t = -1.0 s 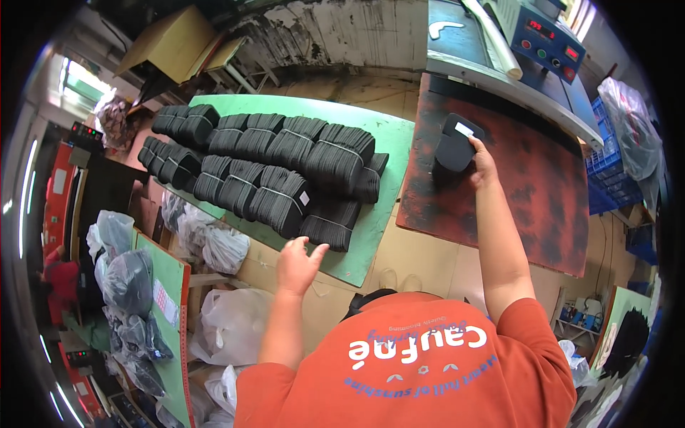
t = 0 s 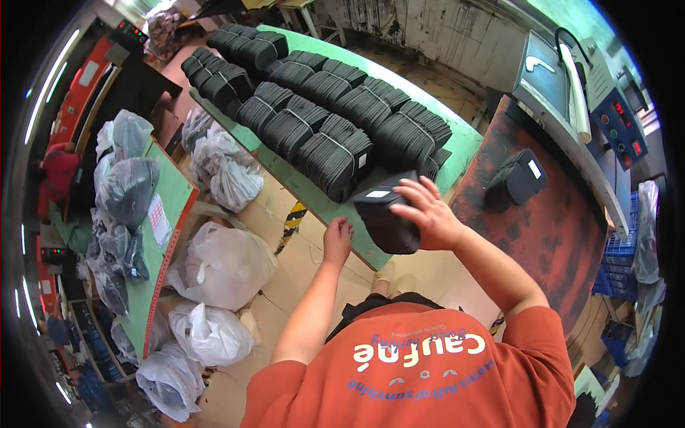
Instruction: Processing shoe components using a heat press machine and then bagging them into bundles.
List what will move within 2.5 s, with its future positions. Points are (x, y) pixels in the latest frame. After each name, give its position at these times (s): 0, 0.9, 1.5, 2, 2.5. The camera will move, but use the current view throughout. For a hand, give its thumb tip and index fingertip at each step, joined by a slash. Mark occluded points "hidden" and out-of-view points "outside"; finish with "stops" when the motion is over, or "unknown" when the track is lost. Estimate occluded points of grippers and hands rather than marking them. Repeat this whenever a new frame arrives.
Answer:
stack of black shoe pieces with white label: (389, 213) (499, 240) (507, 262) (526, 216) (553, 234)
left hand: (344, 225)/(345, 218) (444, 293)/(445, 291) (457, 221)/(463, 219) (537, 218)/(528, 204) (551, 243)/(548, 213)
right hand: (408, 233)/(392, 206) (514, 240)/(507, 225) (539, 279)/(515, 244) (542, 234)/(530, 222) (565, 247)/(551, 227)

